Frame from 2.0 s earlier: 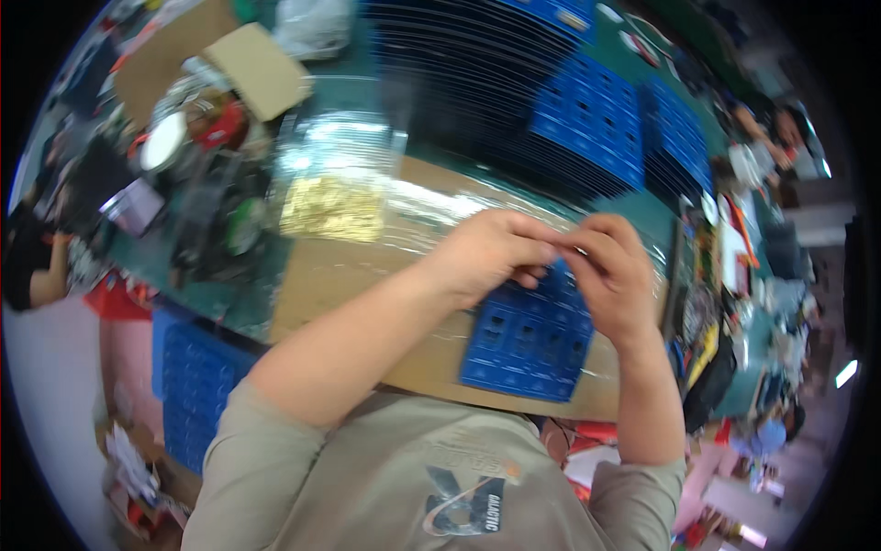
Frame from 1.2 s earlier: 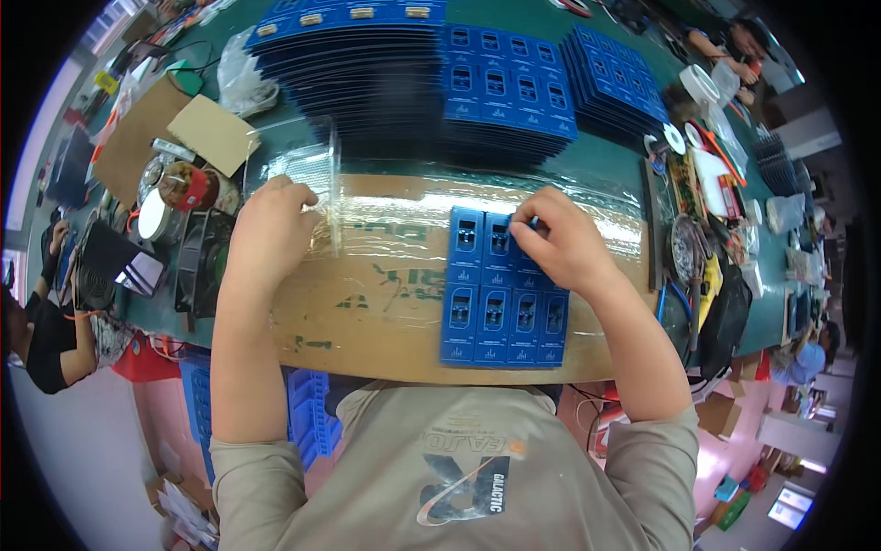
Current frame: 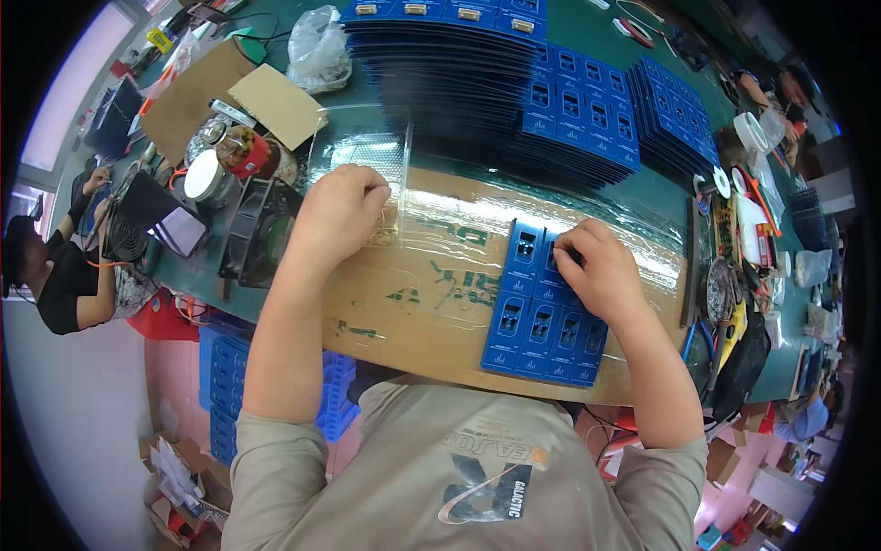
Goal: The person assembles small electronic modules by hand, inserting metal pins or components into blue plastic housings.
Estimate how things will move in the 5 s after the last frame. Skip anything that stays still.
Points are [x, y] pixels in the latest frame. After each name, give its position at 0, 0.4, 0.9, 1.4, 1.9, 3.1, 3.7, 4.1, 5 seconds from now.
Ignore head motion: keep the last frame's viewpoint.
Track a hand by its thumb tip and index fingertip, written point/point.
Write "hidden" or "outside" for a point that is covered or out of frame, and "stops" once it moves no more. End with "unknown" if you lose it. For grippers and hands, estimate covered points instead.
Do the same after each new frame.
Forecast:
small gold metal pin: hidden hidden hidden hidden hidden [533, 226] [549, 215] [555, 245] hidden
left hand: [383, 189]/[379, 189] [376, 172]/[381, 178] [371, 169]/[374, 164] [372, 167]/[374, 165] [486, 195]/[488, 188] [528, 235]/[527, 200] [523, 230]/[521, 195] [513, 209]/[506, 179] [514, 207]/[504, 177]
right hand: [561, 254]/[562, 250] [562, 253]/[566, 249] [560, 254]/[563, 251] [561, 256]/[564, 251] [559, 253]/[560, 249] [544, 224]/[543, 215] [555, 218]/[552, 219] [563, 247]/[564, 248] [562, 252]/[563, 250]

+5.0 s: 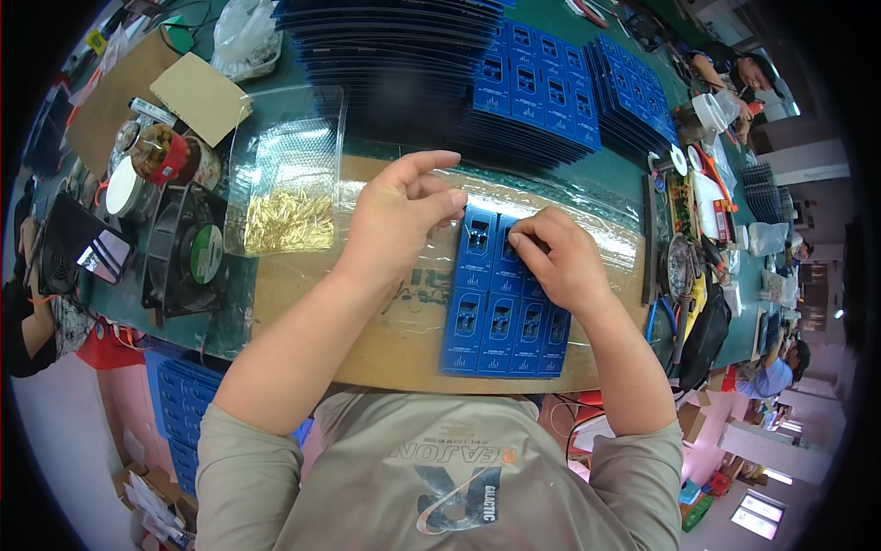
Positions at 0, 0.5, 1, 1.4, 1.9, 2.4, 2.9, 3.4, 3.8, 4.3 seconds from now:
left hand: [465, 194]/[452, 161] [467, 192]/[455, 159] [464, 192]/[455, 160] [466, 190]/[455, 158] [467, 192]/[457, 161] [470, 195]/[458, 162] [469, 193]/[457, 162] [470, 199]/[457, 165] [471, 202]/[460, 166] [476, 224]/[471, 185]
right hand: [518, 239]/[518, 236] [511, 240]/[510, 229] [475, 234]/[472, 218] [484, 227]/[486, 215] [504, 233]/[507, 229] [493, 229]/[497, 227] [490, 239]/[490, 227] [527, 265]/[517, 249] [528, 269]/[513, 246] [499, 220]/[496, 205]

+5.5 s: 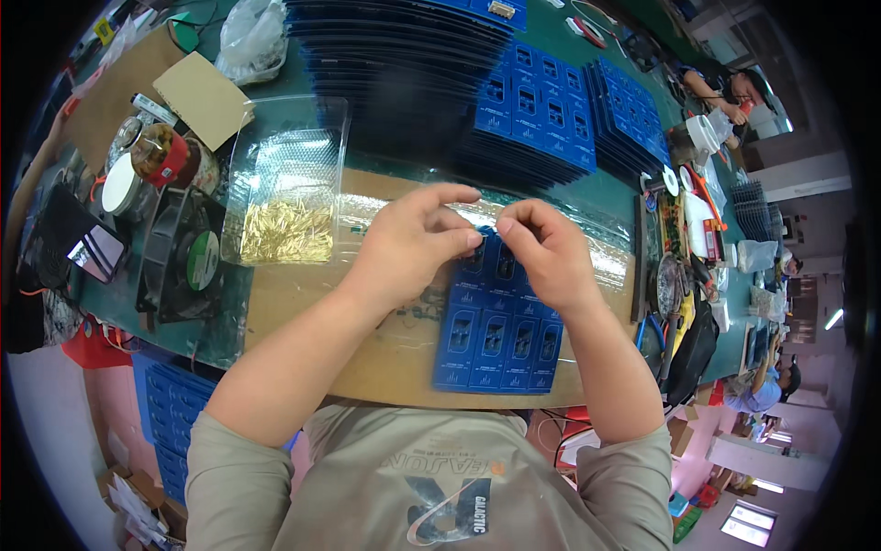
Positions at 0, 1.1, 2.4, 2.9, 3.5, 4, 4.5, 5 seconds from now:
small gold metal pin: [494, 227] [475, 260] hidden hidden hidden hidden hidden hidden
small gold metal pin: hidden hidden hidden hidden [476, 220] [488, 231] [484, 253] hidden
left hand: [474, 235]/[471, 199] [469, 221]/[461, 186] [470, 214]/[459, 181] [470, 217]/[462, 184] [476, 226]/[468, 191] [479, 231]/[473, 199] [470, 213]/[461, 185] [464, 205]/[461, 193]
right hand: [498, 228]/[497, 229] [484, 267]/[488, 260] [497, 250]/[482, 237] [490, 255]/[481, 239] [487, 226]/[482, 215] [495, 238]/[492, 230] [496, 245]/[492, 243] [496, 244]/[481, 235]

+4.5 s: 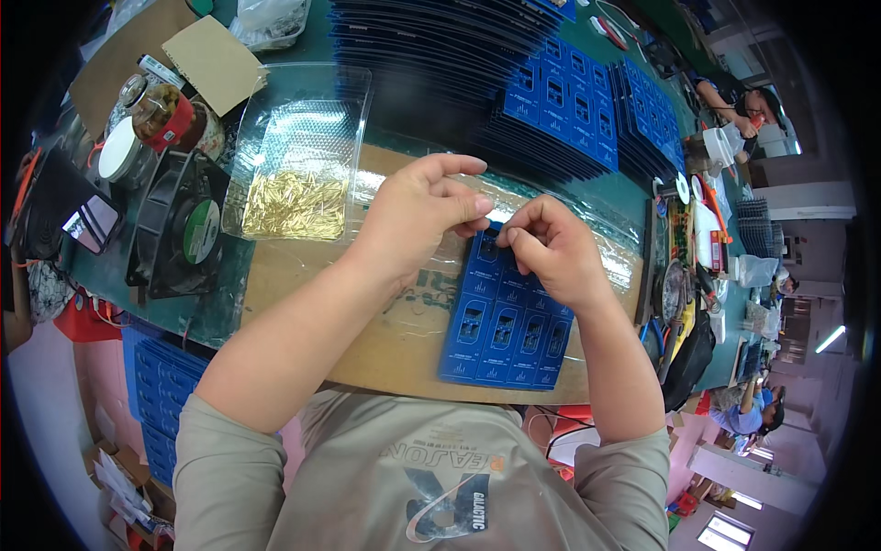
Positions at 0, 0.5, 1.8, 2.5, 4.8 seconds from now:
right hand: [511, 236]/[506, 233] [511, 234]/[496, 224] [493, 242]/[501, 238] [502, 226]/[504, 219] [503, 232]/[494, 214]

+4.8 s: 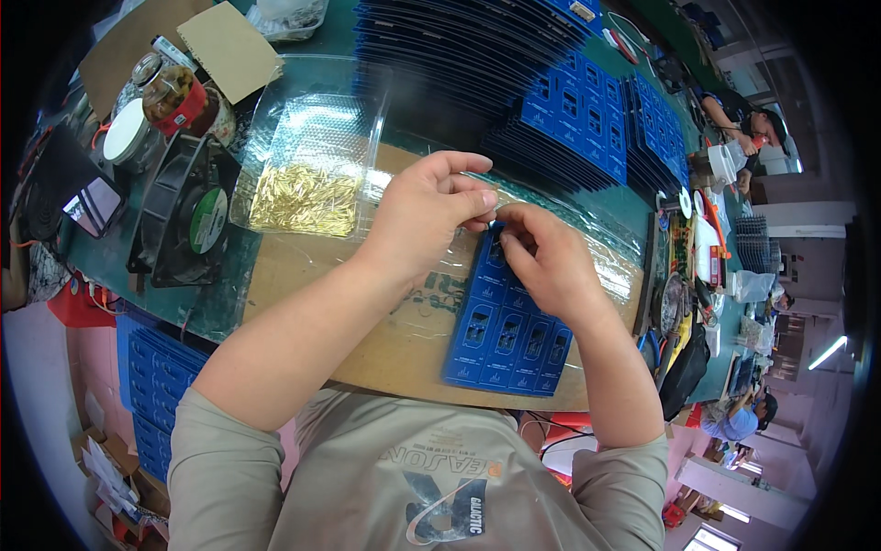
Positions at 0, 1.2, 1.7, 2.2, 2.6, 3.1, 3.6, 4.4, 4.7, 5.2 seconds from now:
right hand: [512, 238]/[504, 219] [510, 267]/[505, 246] [506, 270]/[500, 247] [505, 261]/[498, 243] [505, 257]/[499, 243] [503, 248]/[505, 239] [509, 243]/[510, 237] [506, 245]/[509, 240] [500, 250]/[506, 246] [504, 253]/[507, 245]

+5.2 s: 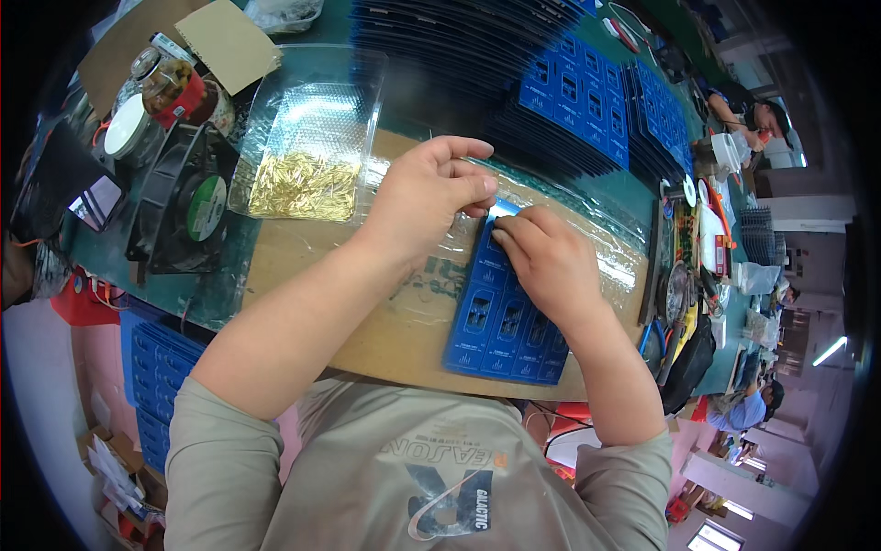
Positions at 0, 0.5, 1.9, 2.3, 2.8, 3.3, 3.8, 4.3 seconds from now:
left hand: [497, 179]/[488, 153] [498, 182]/[488, 156] [503, 198]/[497, 166] [507, 195]/[499, 164] [510, 196]/[504, 165] [510, 201]/[506, 168] [514, 222]/[514, 185] [515, 221]/[516, 187]
right hand: [506, 239]/[509, 230] [521, 257]/[504, 231] [518, 269]/[514, 259] [497, 314]/[481, 297] [491, 315]/[478, 296] [484, 316]/[484, 304] [520, 230]/[521, 223] [528, 218]/[521, 217]

